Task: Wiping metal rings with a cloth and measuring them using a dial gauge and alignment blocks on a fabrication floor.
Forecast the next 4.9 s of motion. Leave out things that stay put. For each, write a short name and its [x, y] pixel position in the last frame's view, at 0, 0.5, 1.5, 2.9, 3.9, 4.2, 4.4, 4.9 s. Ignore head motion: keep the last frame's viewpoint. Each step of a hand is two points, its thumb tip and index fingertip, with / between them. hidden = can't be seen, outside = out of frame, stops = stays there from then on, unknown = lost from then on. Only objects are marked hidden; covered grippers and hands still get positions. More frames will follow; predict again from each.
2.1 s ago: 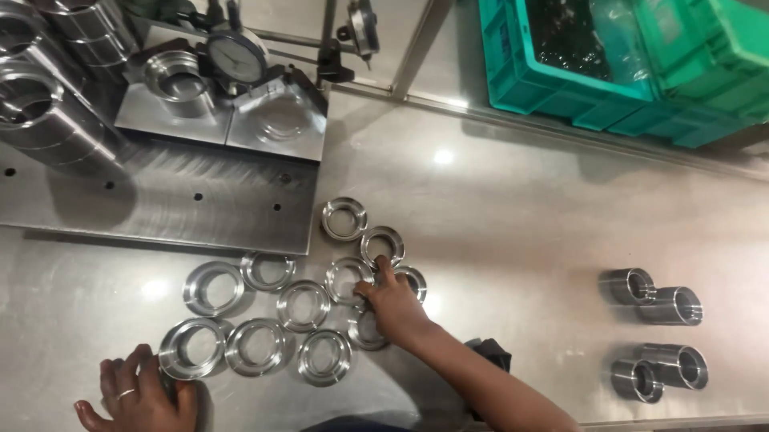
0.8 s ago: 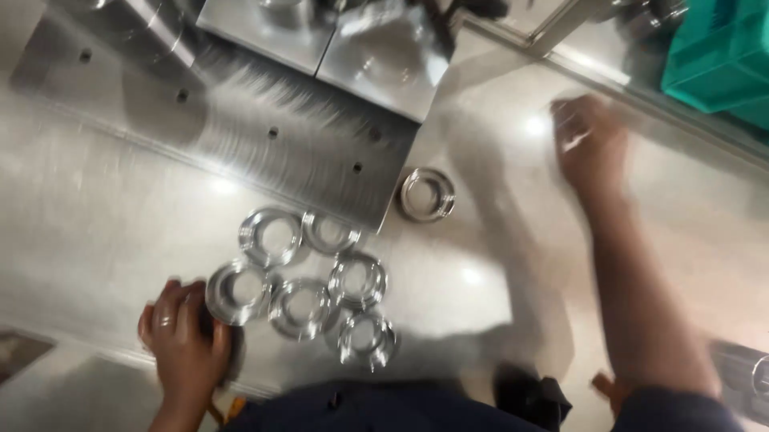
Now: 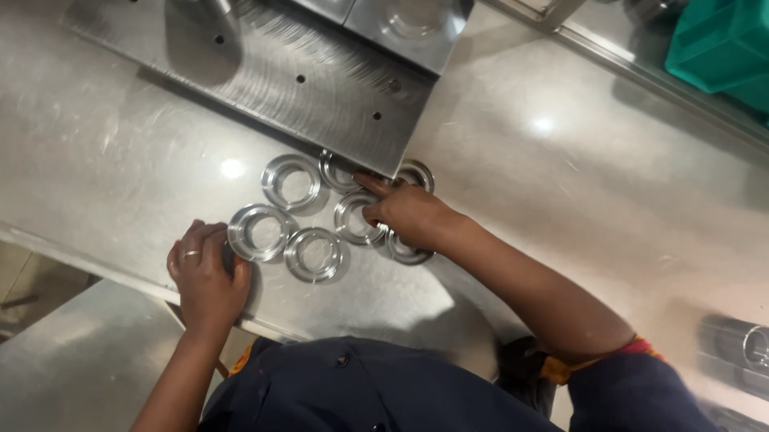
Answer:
bunch of four steel rings: [384, 206] [577, 120] hidden hidden hidden hidden hidden hidden
bunch of three steel rings: [288, 223] [288, 223] [288, 223] [554, 152] outside outside outside hidden
left hand: [242, 256]/[229, 233] [243, 248]/[230, 228] [244, 249]/[228, 224] [238, 245]/[229, 228] [229, 230]/[222, 217] [225, 237]/[221, 221] [226, 256]/[218, 240] [223, 295]/[219, 278]
right hand: [403, 224]/[380, 228] [561, 144]/[556, 119] [455, 184]/[453, 187] [543, 162]/[544, 140] outside [516, 129]/[542, 99] [472, 171]/[500, 137] [454, 175]/[473, 141]

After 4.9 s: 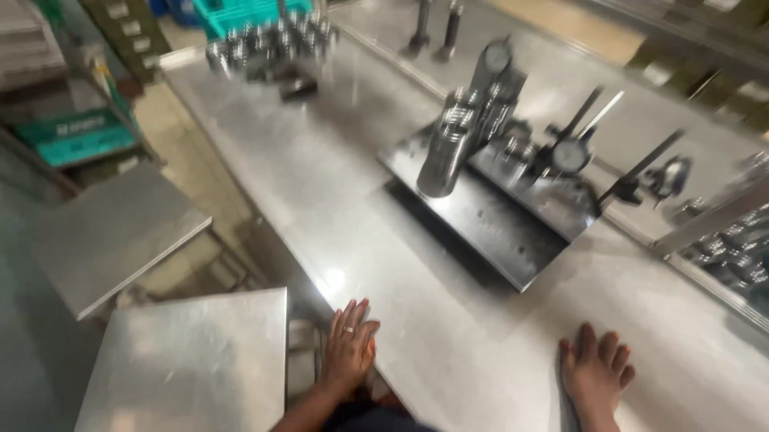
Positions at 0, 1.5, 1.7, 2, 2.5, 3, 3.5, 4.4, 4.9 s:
right hand: [562, 345]/[585, 326] [353, 203]/[351, 191] [351, 211]/[347, 196] [360, 238]/[360, 221] [350, 251]/[358, 231] [345, 236]/[346, 221] [344, 240]/[344, 230] [339, 212]/[339, 202] [332, 199]/[332, 192]

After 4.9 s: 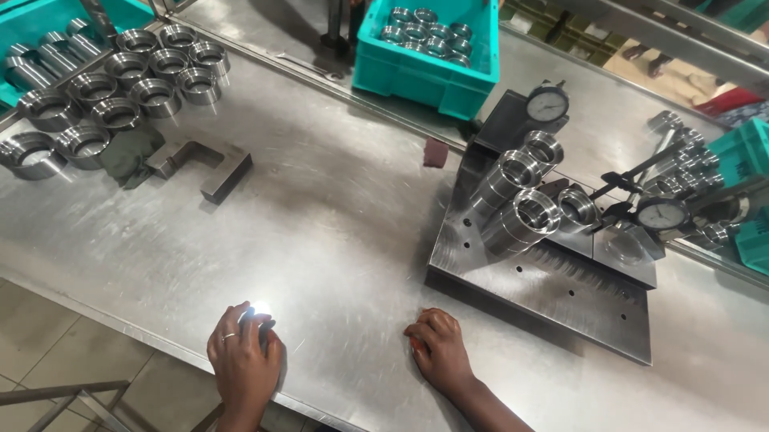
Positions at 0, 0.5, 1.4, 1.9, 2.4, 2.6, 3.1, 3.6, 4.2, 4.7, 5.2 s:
teal plastic crate of steel rings: [429, 50] [429, 50] [386, 48] [367, 96] [349, 201] [342, 237] [371, 305] [485, 366] [571, 422] outside outside
left hand: [270, 334]/[266, 319] [269, 339]/[260, 324] [266, 340]/[260, 324] [264, 341]/[256, 331] [252, 355]/[206, 338] [245, 368]/[184, 349] [228, 394]/[226, 378] [320, 381]/[325, 381] [361, 422]/[354, 421] unknown
right hand: [412, 343]/[409, 334] [344, 226]/[340, 211] [406, 100]/[407, 56] [391, 158]/[388, 143] [385, 278]/[382, 262] [383, 311]/[382, 296] [389, 377]/[384, 365] [391, 425]/[392, 376] outside/[473, 422] [407, 283]/[400, 239] [410, 269]/[404, 254]

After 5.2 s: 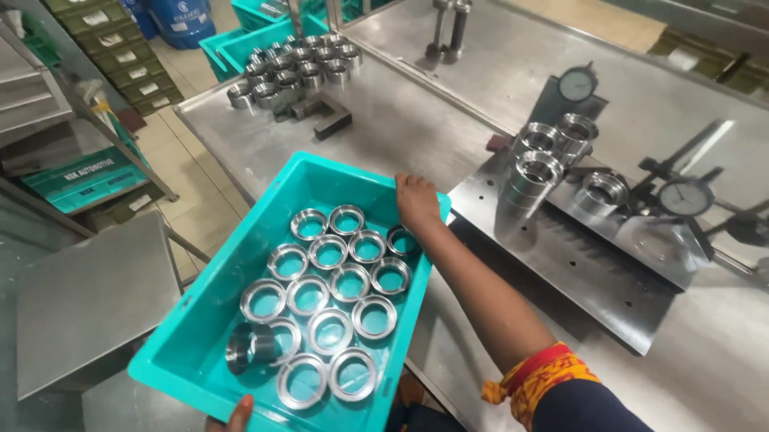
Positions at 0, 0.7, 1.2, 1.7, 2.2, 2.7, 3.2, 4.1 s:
teal plastic crate of steel rings: [306, 300] [304, 301] [325, 332] outside outside outside outside outside
left hand: [243, 397]/[236, 372] [190, 360]/[199, 352] [174, 348]/[182, 340] unknown
right hand: [405, 194]/[402, 178] [462, 262]/[467, 252] [487, 342]/[488, 286] outside outside outside outside outside

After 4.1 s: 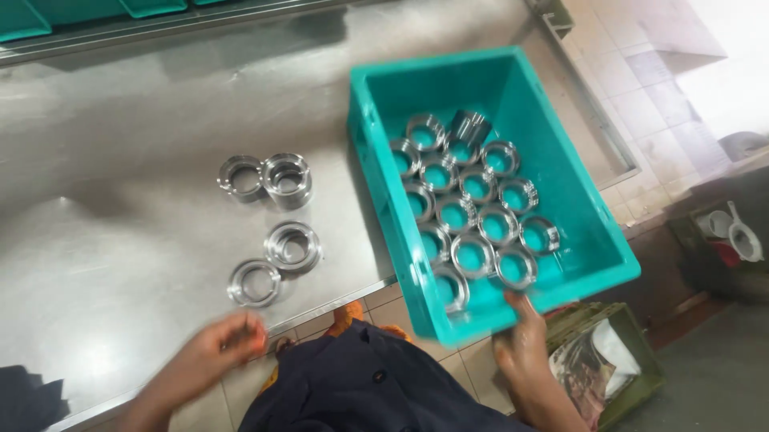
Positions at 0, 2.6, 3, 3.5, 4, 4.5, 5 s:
black cloth: [29, 398] outside outside outside outside outside outside
left hand: [265, 345]/[265, 346] outside outside outside outside outside outside
right hand: [507, 304]/[510, 283] outside outside outside outside outside outside

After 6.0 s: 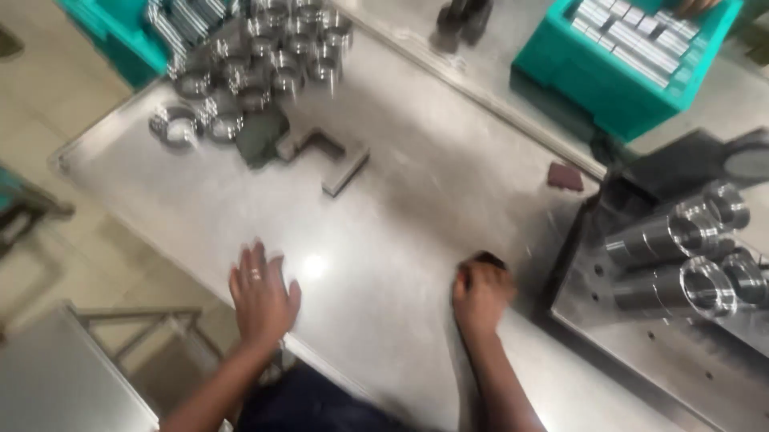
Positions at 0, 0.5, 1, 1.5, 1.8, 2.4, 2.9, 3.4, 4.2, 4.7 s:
black cloth: [485, 266] [412, 247] stops
U-shaped steel gauge block: [327, 156] [341, 151] [344, 159] [324, 165] [334, 183] [325, 204] [323, 219] stops
olive green cloth: [261, 137] [261, 137] [261, 137] [261, 137] [283, 166] [364, 148] stops
steel ring: [177, 126] [177, 126] [177, 126] [177, 126] [177, 126] [172, 159] [176, 178] [151, 191] [182, 235] [229, 272]
steel ring: [222, 120] [222, 120] [222, 120] [222, 120] [222, 120] [222, 120] [222, 120] [213, 191] [297, 228] [309, 294]
left hand: [296, 290]/[277, 264] [166, 185]/[137, 161] [170, 180]/[141, 164] [174, 185]/[155, 164] [175, 209]/[166, 174] [186, 189]/[192, 136] [196, 196]/[208, 150] [163, 226]/[184, 167] [195, 280]/[221, 210] [237, 322]/[277, 255]
right hand: [460, 276]/[464, 267] [342, 158]/[344, 118] [360, 166]/[351, 130] [341, 163]/[333, 141] [257, 176]/[265, 125] [344, 195]/[373, 179] [343, 228]/[362, 202] [196, 219]/[212, 189] [263, 244]/[292, 240] [294, 317]/[310, 306]

